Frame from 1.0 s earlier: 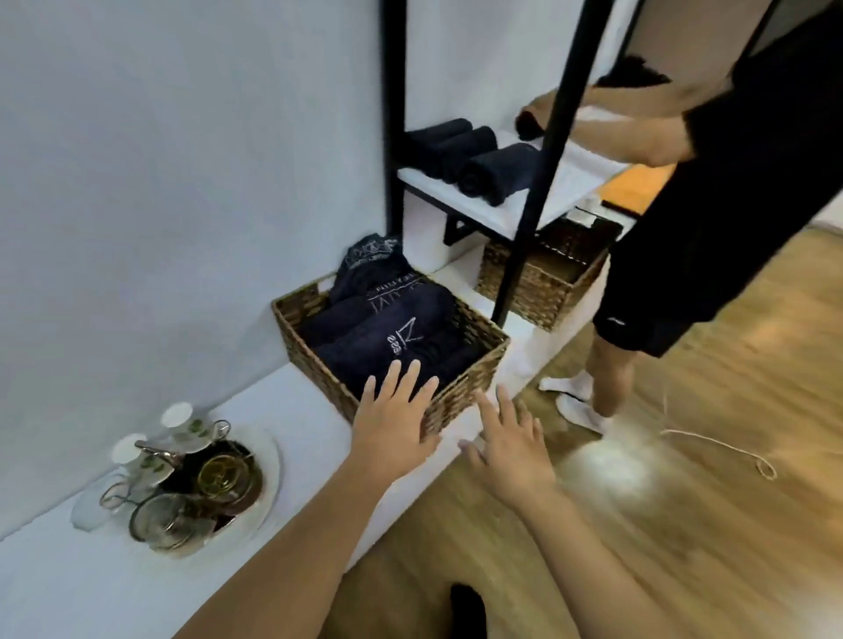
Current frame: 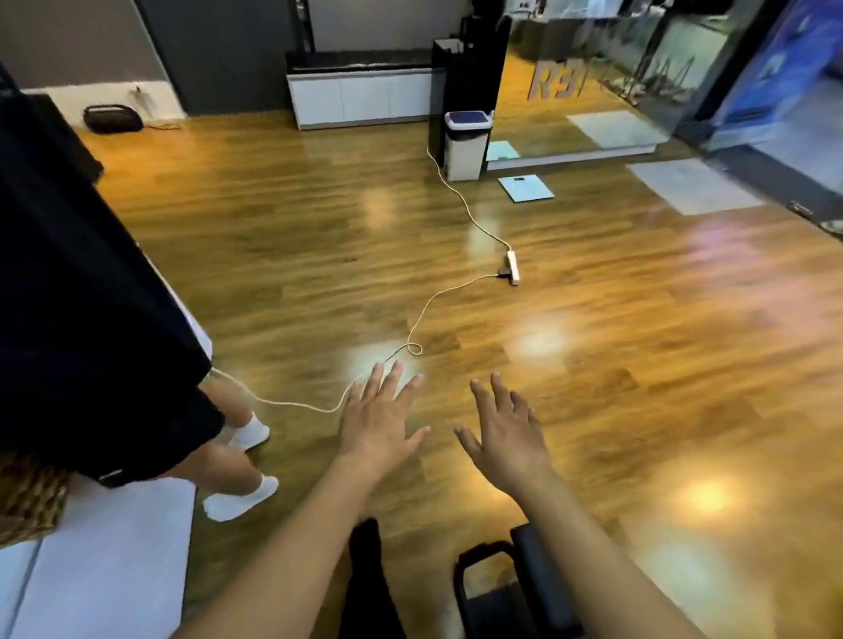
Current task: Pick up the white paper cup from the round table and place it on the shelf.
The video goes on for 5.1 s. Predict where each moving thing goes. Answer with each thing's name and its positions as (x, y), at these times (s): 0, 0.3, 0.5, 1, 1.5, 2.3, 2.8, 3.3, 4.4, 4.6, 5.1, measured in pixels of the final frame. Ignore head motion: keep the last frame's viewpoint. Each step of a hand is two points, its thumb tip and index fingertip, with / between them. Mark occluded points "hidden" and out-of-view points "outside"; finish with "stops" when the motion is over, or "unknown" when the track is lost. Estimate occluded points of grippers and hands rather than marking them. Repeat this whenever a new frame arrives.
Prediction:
left hand: (432, 423)/(419, 370) (473, 328)/(474, 288) (523, 294)/(532, 260) (665, 302)/(683, 275) outside outside outside outside outside outside outside
right hand: (457, 423)/(479, 379) (488, 328)/(514, 300) (537, 304)/(568, 287) (677, 313)/(717, 312) outside outside outside outside outside outside outside

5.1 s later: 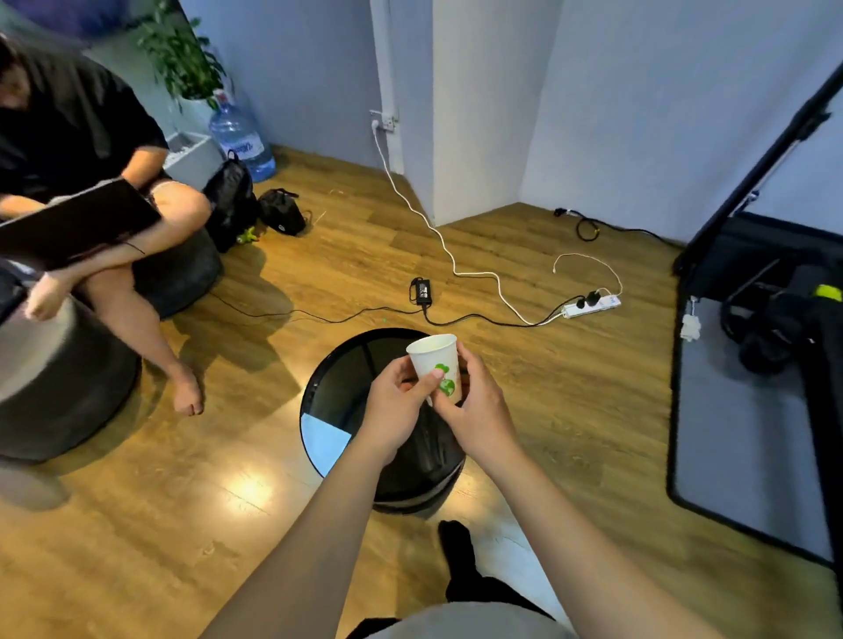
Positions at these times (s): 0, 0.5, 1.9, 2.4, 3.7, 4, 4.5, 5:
white paper cup with green logo: (436, 365) outside hidden hidden hidden hidden hidden hidden
left hand: (441, 376)/(433, 359) outside/(670, 637) unknown
right hand: (437, 390)/(463, 345) outside unknown

